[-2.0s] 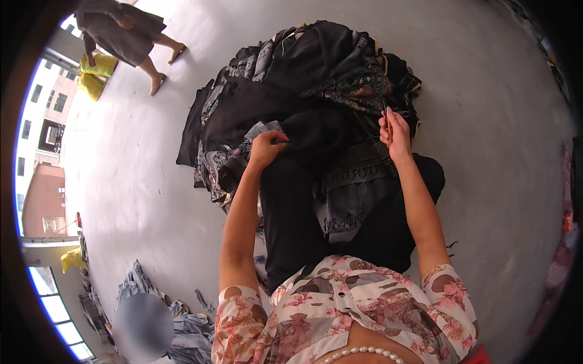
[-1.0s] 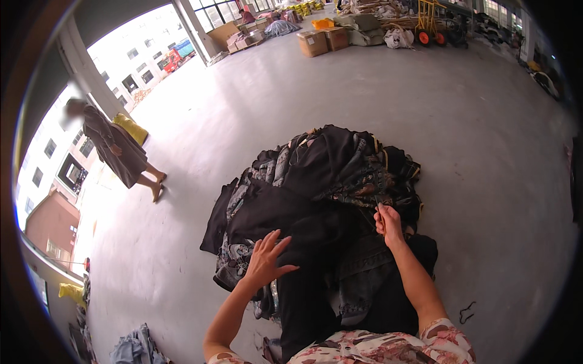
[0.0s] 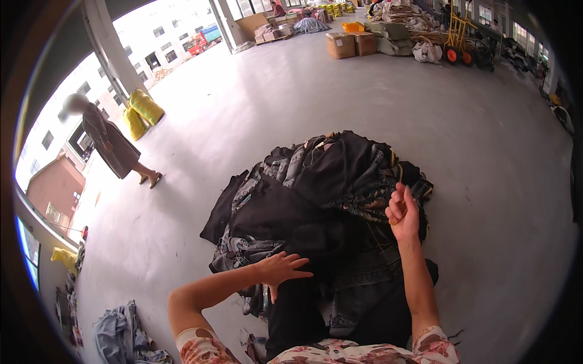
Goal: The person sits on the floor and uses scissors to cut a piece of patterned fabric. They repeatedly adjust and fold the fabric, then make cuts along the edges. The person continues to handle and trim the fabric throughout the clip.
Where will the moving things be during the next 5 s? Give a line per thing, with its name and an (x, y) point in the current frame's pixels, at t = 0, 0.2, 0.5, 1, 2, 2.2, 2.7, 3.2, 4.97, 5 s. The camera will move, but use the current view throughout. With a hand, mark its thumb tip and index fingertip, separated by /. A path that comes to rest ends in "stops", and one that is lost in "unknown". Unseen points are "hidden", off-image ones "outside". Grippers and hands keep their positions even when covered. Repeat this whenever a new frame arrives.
thread snips with yellow handle: (400, 189) (456, 169) (492, 195) (492, 201) (408, 190) (343, 211) (364, 213) (373, 213) (399, 242) (398, 245)
black and grey patterned garment: (363, 287) (363, 287) (363, 287) (363, 287) (363, 287) (363, 287) (363, 287) (363, 287) (363, 287) (370, 277)
left hand: (272, 300)/(314, 274) (271, 301)/(310, 276) (272, 300)/(310, 276) (269, 303)/(307, 279) (263, 308)/(299, 285) (269, 307)/(305, 282) (270, 307)/(306, 280) (269, 306)/(305, 280) (273, 232)/(277, 220) (274, 234)/(278, 221)
right hand: (411, 188)/(399, 186) (459, 164)/(443, 163) (490, 188)/(480, 196) (491, 192)/(482, 203) (417, 180)/(376, 164) (336, 203)/(326, 206) (354, 200)/(351, 200) (370, 194)/(360, 199) (395, 244)/(398, 243) (394, 252)/(399, 248)

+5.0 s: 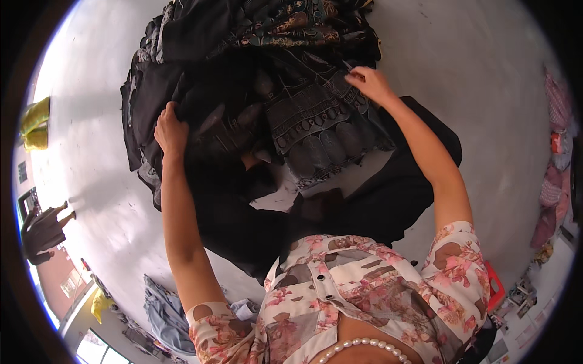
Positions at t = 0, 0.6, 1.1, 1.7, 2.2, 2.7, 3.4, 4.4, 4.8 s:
thread snips with yellow handle: (349, 68) (354, 108) (340, 109) (323, 105) (313, 116) (310, 165) (321, 154) (328, 169) (318, 166)
black and grey patterned garment: (323, 118) (316, 118) (237, 115) (291, 157) (292, 144) (291, 140) (297, 147) (298, 142) (299, 140)
left hand: (177, 123)/(174, 104) (354, 182)/(324, 140) (188, 129)/(196, 116) (254, 151)/(232, 134) (280, 178)/(272, 162) (269, 179)/(261, 180) (274, 183)/(259, 184) (280, 183)/(271, 186) (284, 182)/(277, 185)
right hand: (345, 79)/(350, 72) (340, 119)/(340, 118) (325, 127)/(315, 109) (296, 117)/(302, 122) (288, 130)/(298, 135) (296, 165)/(306, 154) (307, 165)/(311, 159) (319, 178)/(332, 164) (324, 168)/(333, 160)

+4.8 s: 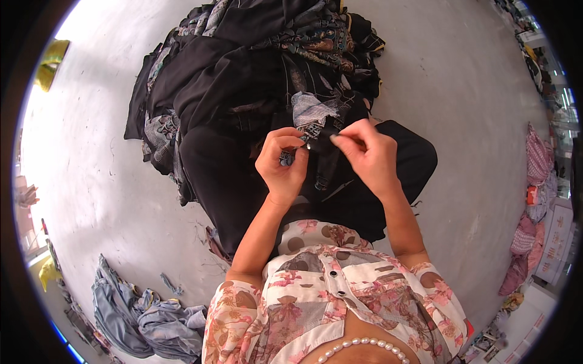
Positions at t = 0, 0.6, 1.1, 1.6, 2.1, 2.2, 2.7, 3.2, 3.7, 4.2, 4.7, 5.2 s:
thread snips with yellow handle: (335, 134) (410, 83) (474, 78) (460, 65) (326, 106) (340, 87) (446, 22) (374, 69) (451, 75) (305, 156) (257, 178) (270, 185)
black and grey patterned garment: (314, 126) (340, 118) (357, 108) (352, 110) (313, 135) (315, 127) (355, 101) (321, 117) (331, 95) (247, 141) (233, 144) (238, 144)
left hand: (302, 146)/(299, 142) (305, 157)/(303, 148) (300, 146)/(306, 145) (294, 139)/(301, 132) (310, 107)/(315, 105) (315, 118)/(316, 112) (317, 152)/(318, 147) (298, 147)/(298, 135) (263, 107)/(255, 93) (196, 161)/(188, 164) (202, 177)/(183, 162) (208, 174)/(193, 156)
right hand: (340, 135)/(347, 131) (397, 84)/(394, 84) (461, 66)/(461, 73) (441, 57)/(447, 67) (313, 125)/(308, 102) (326, 100)/(328, 92) (424, 20)/(427, 18) (358, 82)/(359, 73) (427, 73)/(429, 70) (298, 165)/(295, 152) (259, 173)/(255, 171) (269, 183)/(264, 179)

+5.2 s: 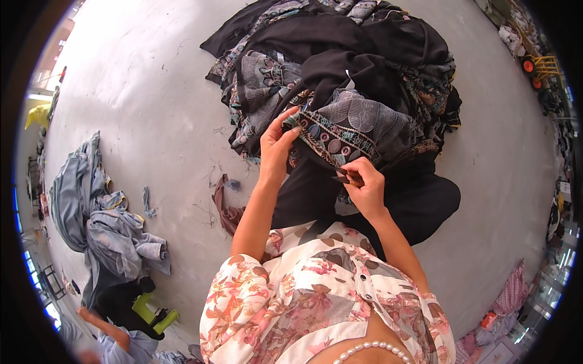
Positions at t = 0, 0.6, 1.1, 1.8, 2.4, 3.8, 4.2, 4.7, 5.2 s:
thread snips with yellow handle: (346, 178) (403, 199) (366, 182) (340, 143) (356, 147) (392, 190) (395, 188) (424, 192) (446, 194)
black and grey patterned garment: (346, 127) (345, 141) (338, 142) (345, 136) (342, 135) (386, 151) (322, 38) (340, 55) (340, 55)
left hand: (300, 132)/(295, 107) (280, 134)/(282, 118) (302, 127)/(293, 122) (318, 143)/(305, 135) (317, 146)/(310, 136) (364, 154)/(399, 128) (269, 11)/(280, 12) (244, 62)/(227, 51) (369, 172)/(375, 147)
right hand: (344, 176)/(347, 171) (374, 210)/(384, 204) (350, 185)/(363, 169) (336, 148)/(350, 143) (347, 144)/(356, 140) (384, 191)/(385, 178) (395, 188)/(396, 178) (377, 169)/(396, 172) (417, 188)/(416, 190)

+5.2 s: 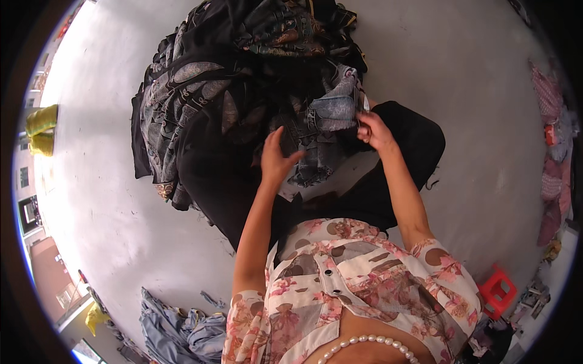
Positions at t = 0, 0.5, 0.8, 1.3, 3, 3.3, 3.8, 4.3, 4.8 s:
thread snips with yellow handle: (381, 98) (406, 78) (397, 68) hidden hidden (262, 122) (210, 77) (190, 149) (221, 154)
black and grey patterned garment: (328, 114) (344, 94) (317, 112) (306, 111) (184, 150) (188, 166) (195, 168) (171, 188) (191, 195)
left hand: (299, 151)/(282, 129) (322, 163)/(308, 142) (325, 150)/(298, 137) (292, 148)/(292, 145) (159, 164)/(150, 149) (159, 171)/(162, 168) (169, 174)/(172, 171) (220, 195)/(213, 194) (234, 194)/(236, 193)
right hand: (359, 114)/(360, 117) (402, 85)/(399, 86) (388, 73)/(389, 76) (344, 130)/(350, 124) (288, 145)/(290, 148) (256, 121)/(264, 117) (195, 98)/(202, 107) (196, 156)/(184, 139) (218, 155)/(212, 147)

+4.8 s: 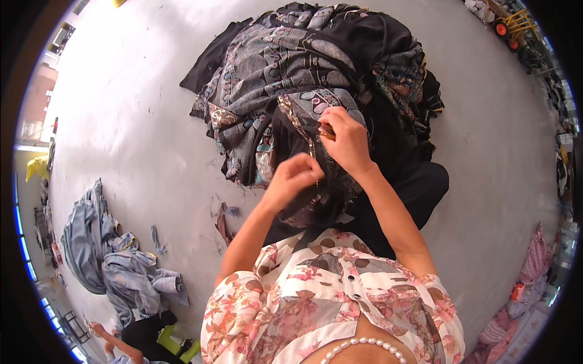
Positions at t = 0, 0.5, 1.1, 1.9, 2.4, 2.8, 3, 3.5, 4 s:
thread snips with yellow handle: (326, 131) (325, 144) (343, 148) (359, 134) (330, 160) (321, 154) (319, 154) (331, 159) (349, 150)
black and grey patterned garment: (314, 141) (316, 143) (328, 142) (330, 142) (320, 139) (320, 136) (321, 137) stops
left hand: (313, 169)/(312, 169) (288, 119)/(298, 130) (307, 129)/(314, 135) (310, 132)/(320, 136) (281, 120)/(290, 119) (288, 127)/(299, 123) (297, 137)/(306, 140) (304, 137)/(310, 143) (305, 135)/(310, 142)
right hand: (322, 129)/(325, 120) (331, 140)/(328, 134) (341, 150)/(349, 147) (357, 133)/(368, 133) (330, 166)/(338, 162) (318, 158)/(330, 156) (319, 159)/(331, 156) (329, 162)/(337, 157) (346, 148)/(345, 150)

